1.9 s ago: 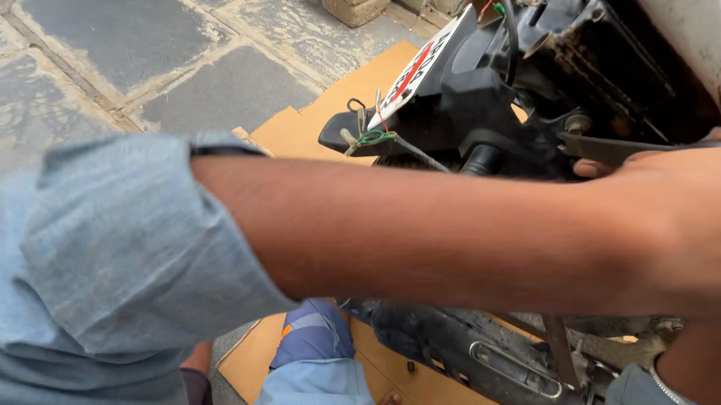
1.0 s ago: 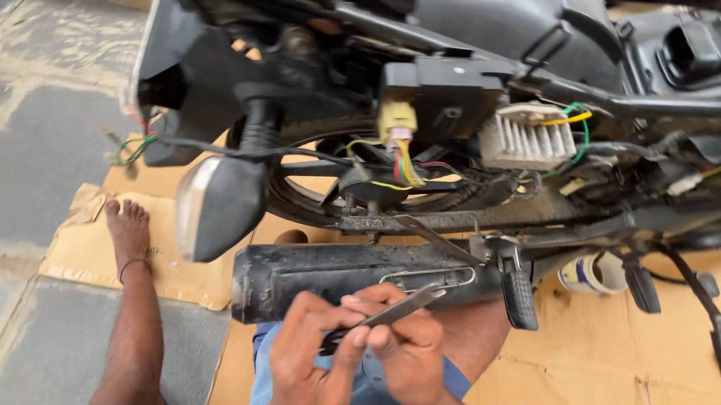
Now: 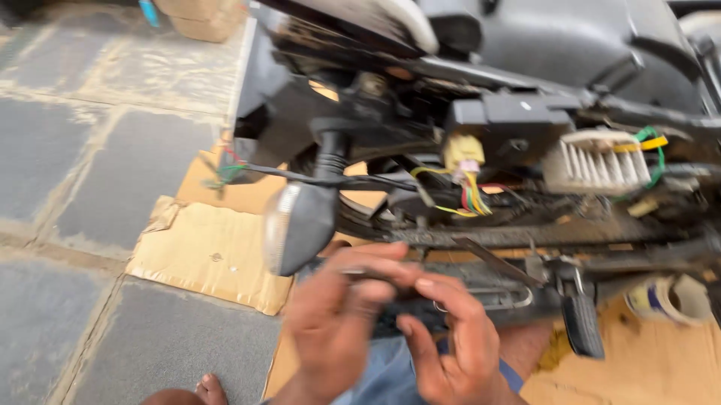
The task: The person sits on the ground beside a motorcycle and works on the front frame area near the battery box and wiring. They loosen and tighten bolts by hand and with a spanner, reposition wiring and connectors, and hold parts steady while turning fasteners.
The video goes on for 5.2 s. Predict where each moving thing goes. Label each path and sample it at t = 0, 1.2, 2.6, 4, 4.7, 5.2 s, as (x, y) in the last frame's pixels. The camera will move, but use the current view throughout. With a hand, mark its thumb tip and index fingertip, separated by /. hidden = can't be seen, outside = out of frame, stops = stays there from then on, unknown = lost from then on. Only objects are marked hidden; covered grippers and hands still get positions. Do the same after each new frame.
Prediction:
flat dark metal spanner: (389, 283) (337, 109) (321, 105) (330, 105) (348, 98) (327, 83)
left hand: (386, 285)/(393, 269) (364, 113)/(312, 127) (360, 114)/(298, 116) (352, 107)/(306, 127) (373, 107)/(316, 123) (348, 104)/(278, 103)
right hand: (408, 314)/(428, 280) (411, 302)/(417, 295) (384, 301)/(389, 293) (393, 315)/(398, 307) (385, 322)/(391, 313) (391, 326)/(397, 316)

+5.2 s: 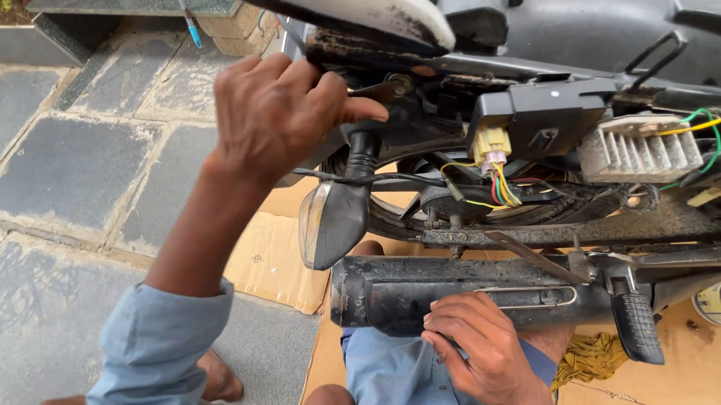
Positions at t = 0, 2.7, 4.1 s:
flat dark metal spanner: (358, 92) (440, 97) (433, 180)
left hand: (379, 112)/(311, 114) (378, 92)/(338, 101) (435, 99)/(373, 106)
right hand: (423, 334)/(430, 325) (631, 118)/(620, 100) (436, 215)/(449, 206)

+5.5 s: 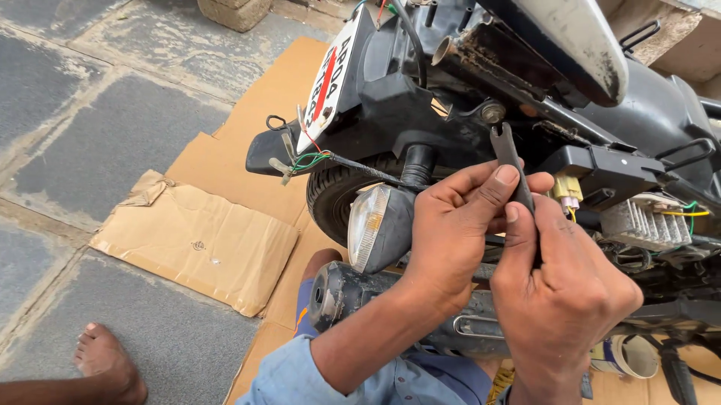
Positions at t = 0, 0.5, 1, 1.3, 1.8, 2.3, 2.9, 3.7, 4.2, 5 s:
flat dark metal spanner: (517, 182) (507, 170) (490, 150) (497, 149) (498, 177) (508, 172) (490, 171) (499, 166) (504, 178) (511, 173)
left hand: (508, 171)/(530, 173) (493, 157)/(516, 163) (474, 139)/(509, 151) (483, 150)/(521, 172) (485, 132)/(530, 145) (470, 144)/(515, 159) (470, 147)/(503, 163) (486, 179)/(501, 212) (493, 172)/(513, 201) (520, 182)/(546, 197)
right hand: (520, 197)/(536, 191) (510, 183)/(522, 181) (498, 171)/(503, 173) (493, 158)/(490, 174) (519, 179)/(485, 206) (537, 180)/(500, 197) (476, 205)/(479, 208) (481, 203)/(499, 237) (493, 198)/(494, 237) (511, 208)/(488, 235)

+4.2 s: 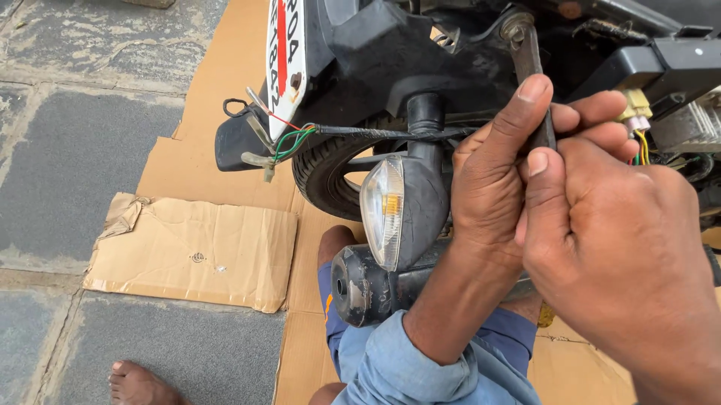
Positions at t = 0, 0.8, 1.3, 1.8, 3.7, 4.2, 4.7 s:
flat dark metal spanner: (542, 121) (546, 113) (540, 109) (566, 186) hidden hidden hidden
left hand: (521, 116)/(554, 147) (558, 121)/(598, 133) (560, 102)/(593, 116) (577, 192)/(628, 203) (446, 76)/(423, 23) (446, 106)/(413, 38) (448, 151)/(418, 85)
right hand: (539, 152)/(544, 197) (555, 157)/(529, 193) (574, 141)/(540, 184) (560, 267)/(543, 256) (500, 90)/(662, 10) (423, 56)/(431, 29) (421, 43)/(418, 6)

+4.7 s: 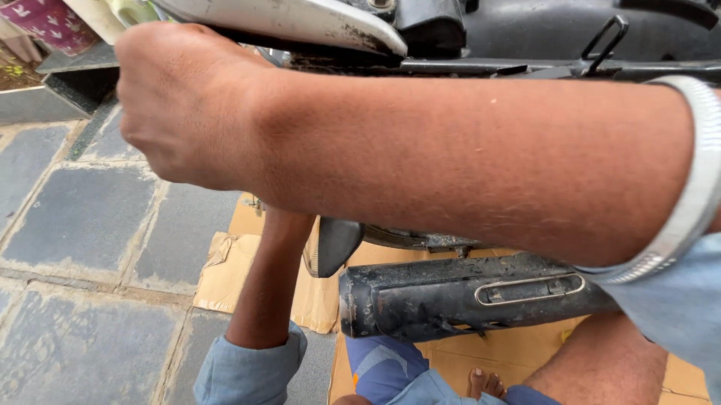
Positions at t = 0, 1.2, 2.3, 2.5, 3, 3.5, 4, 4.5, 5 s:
left hand: (369, 195)/(325, 149) (346, 142)/(291, 102) (243, 121)/(229, 89) unknown
right hand: (251, 140)/(242, 119) (292, 147)/(286, 113) unknown

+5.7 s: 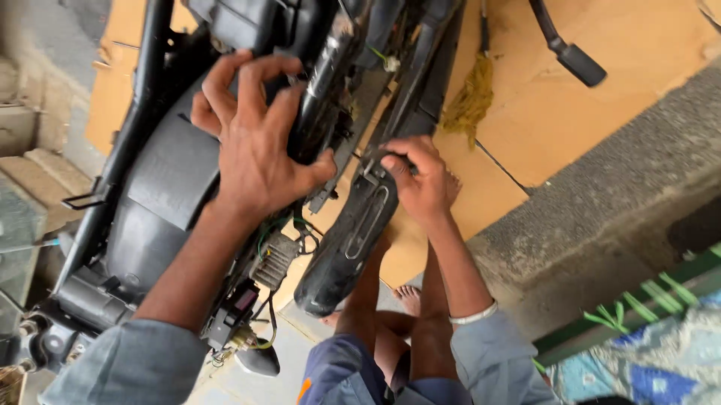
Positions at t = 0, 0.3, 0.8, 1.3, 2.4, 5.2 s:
flat dark metal spanner: (397, 162) (367, 163) (367, 153) hidden (366, 155) (357, 117)
right hand: (384, 156)/(388, 147) (359, 165)/(363, 153) (370, 145)/(371, 145) (363, 150)/(366, 148) (346, 155)/(352, 155) (357, 111)/(363, 95)

